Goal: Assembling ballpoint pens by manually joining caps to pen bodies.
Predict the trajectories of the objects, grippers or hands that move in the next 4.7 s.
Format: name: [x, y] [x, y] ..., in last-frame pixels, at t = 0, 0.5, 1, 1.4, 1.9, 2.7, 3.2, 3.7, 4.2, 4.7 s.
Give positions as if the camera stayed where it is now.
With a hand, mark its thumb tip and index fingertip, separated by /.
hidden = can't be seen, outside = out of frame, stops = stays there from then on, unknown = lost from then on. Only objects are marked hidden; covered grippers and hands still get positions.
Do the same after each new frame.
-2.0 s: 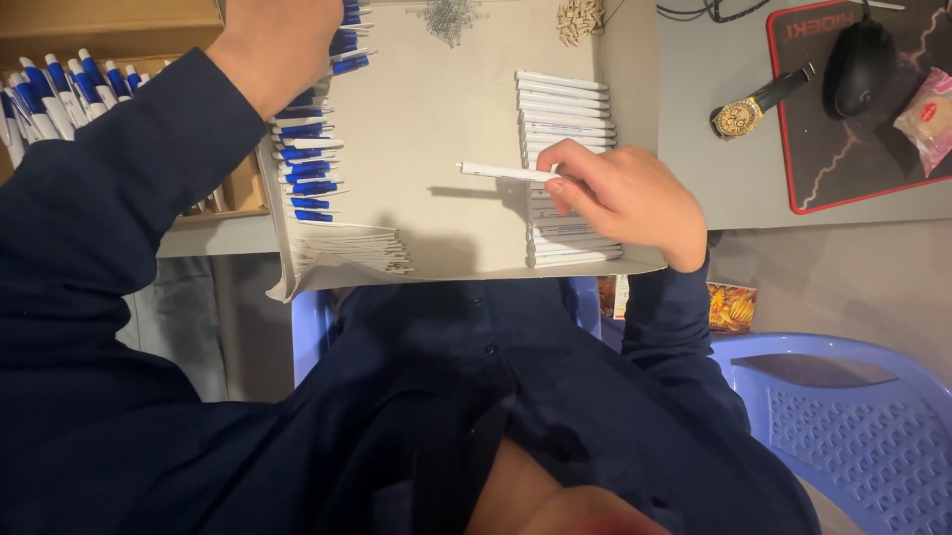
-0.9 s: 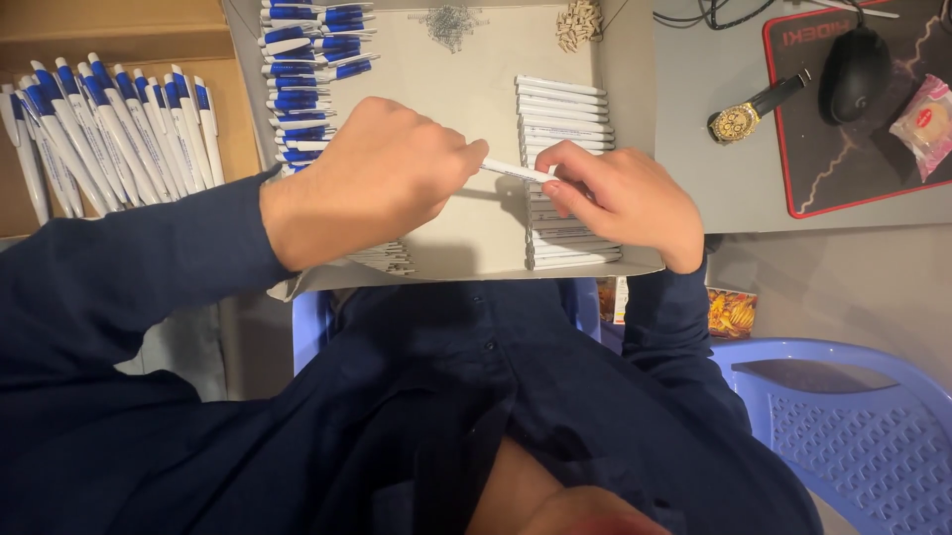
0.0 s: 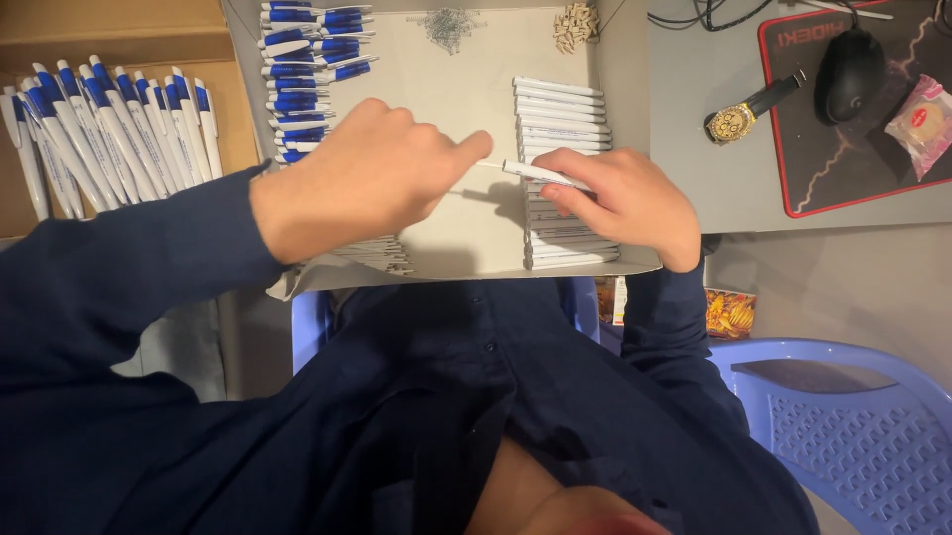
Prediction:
white pen barrel: [558, 178] [561, 175] [561, 175] [560, 176] [556, 183] [556, 179] [546, 189] stops
thin white ink refill: [491, 163] [479, 162] [462, 159] [443, 156] [369, 220] hidden hidden hidden hidden hidden
left hand: [410, 164]/[448, 164] [398, 158]/[406, 153] [383, 158]/[389, 151] [368, 157]/[370, 149] [322, 191]/[324, 203] [345, 199]/[340, 214] [502, 210]/[510, 202] [484, 206]/[498, 209] [480, 207]/[493, 212] [476, 208]/[485, 215]
right hand: [548, 190]/[541, 173] [553, 184]/[518, 153] [553, 181]/[517, 153] [554, 182]/[520, 153] [554, 185]/[517, 161] [552, 188]/[531, 162] [544, 190]/[521, 183] [545, 192]/[519, 187] [541, 192]/[516, 187] [539, 193]/[524, 187]

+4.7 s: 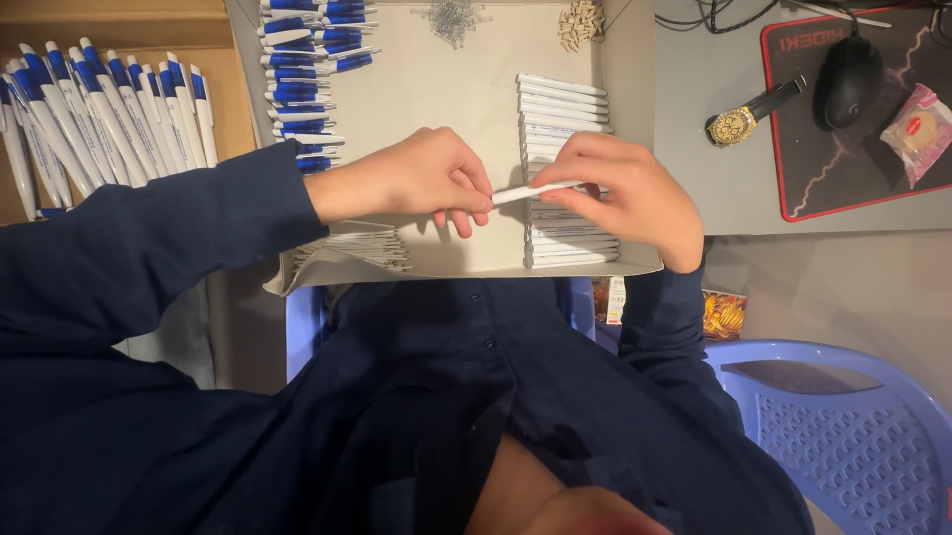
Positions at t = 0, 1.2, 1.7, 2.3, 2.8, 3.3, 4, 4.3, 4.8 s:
white pen barrel: [544, 187] [541, 184] [559, 180] [556, 219] hidden hidden hidden hidden hidden
white pen barrel: hidden hidden hidden hidden hidden hidden [186, 68] [400, 158] [494, 183]
blue pen cap with white clip: hidden hidden hidden hidden hidden hidden [40, 32] [301, 164] [419, 178]
right hand: [543, 193]/[528, 187] [555, 181]/[527, 179] [564, 173]/[550, 177] [558, 215]/[557, 211] [568, 233]/[575, 231] [568, 238]/[591, 235] [559, 234]/[589, 230] [535, 210]/[533, 187] [529, 195]/[520, 196]

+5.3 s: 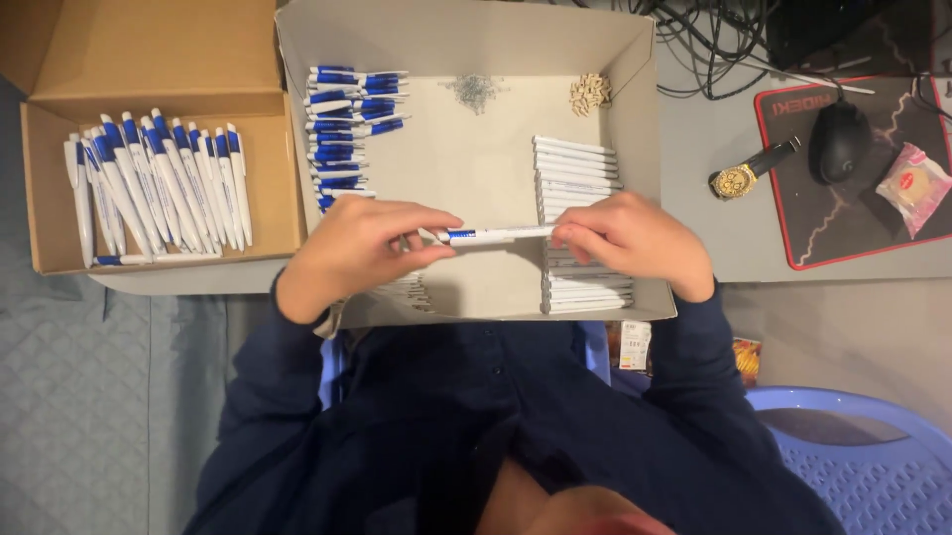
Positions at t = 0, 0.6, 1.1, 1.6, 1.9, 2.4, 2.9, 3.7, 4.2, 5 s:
left hand: [443, 252]/[459, 228] [451, 251]/[465, 238] [452, 252]/[466, 242] [451, 251]/[463, 245] [451, 251]/[461, 250] [451, 247]/[452, 257] [454, 243]/[444, 264] [454, 256]/[468, 233] [455, 248]/[470, 233] [454, 249]/[478, 224]
right hand: [556, 225]/[569, 251] [563, 226]/[574, 251] [561, 227]/[572, 249] [558, 229]/[561, 246] [560, 232]/[559, 244] [561, 234]/[553, 235] [564, 236]/[554, 229] [563, 224]/[565, 245] [561, 224]/[563, 244] [561, 230]/[556, 238]

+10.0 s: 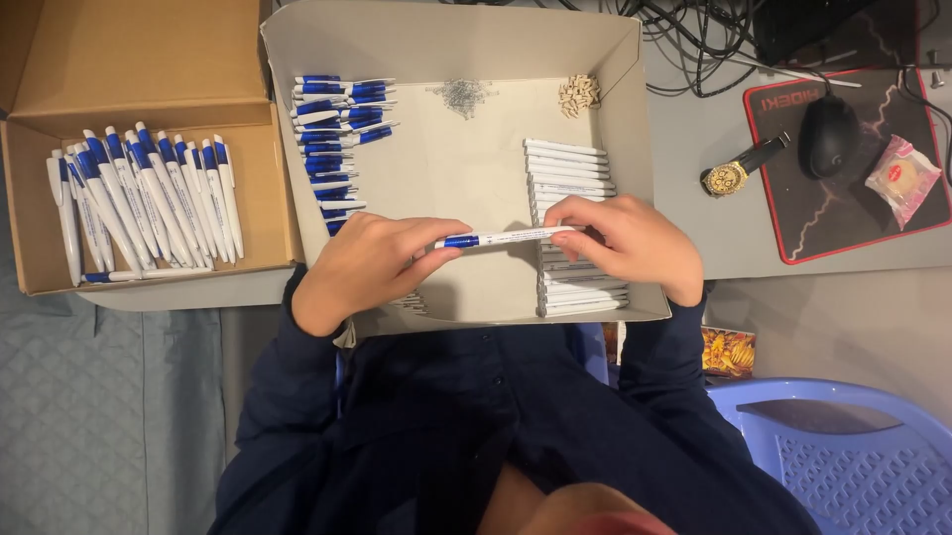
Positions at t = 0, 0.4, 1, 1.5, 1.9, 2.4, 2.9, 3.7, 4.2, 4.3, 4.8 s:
blue pen cap with white clip: [461, 241] [463, 243] [465, 242] [462, 239] [462, 237] [464, 239] [455, 223] [426, 206] [423, 182] [429, 172] [510, 85]
left hand: [452, 251]/[467, 232] [449, 247]/[463, 240] [452, 243]/[453, 254] [449, 252]/[461, 225] [447, 246]/[460, 231] [442, 237]/[444, 254] [439, 224]/[453, 228] [416, 216]/[416, 203] [413, 187]/[406, 173] [418, 172]/[413, 159] [501, 92]/[488, 73]

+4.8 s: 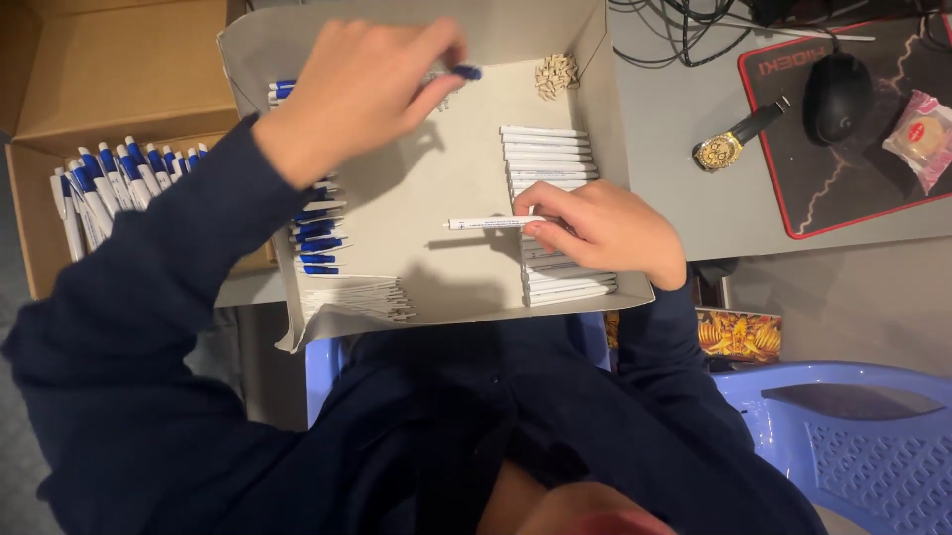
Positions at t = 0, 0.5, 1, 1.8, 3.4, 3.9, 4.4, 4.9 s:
blue pen cap with white clip: [463, 71] [526, 56] [553, 49] [563, 63] [419, 58] hidden hidden hidden
left hand: [454, 79]/[439, 61] [511, 58]/[505, 46] [501, 32]/[518, 45] [507, 33]/[520, 56] [365, 52]/[382, 37] [314, 97]/[305, 110] [314, 110]/[306, 122] [399, 188]/[410, 166]

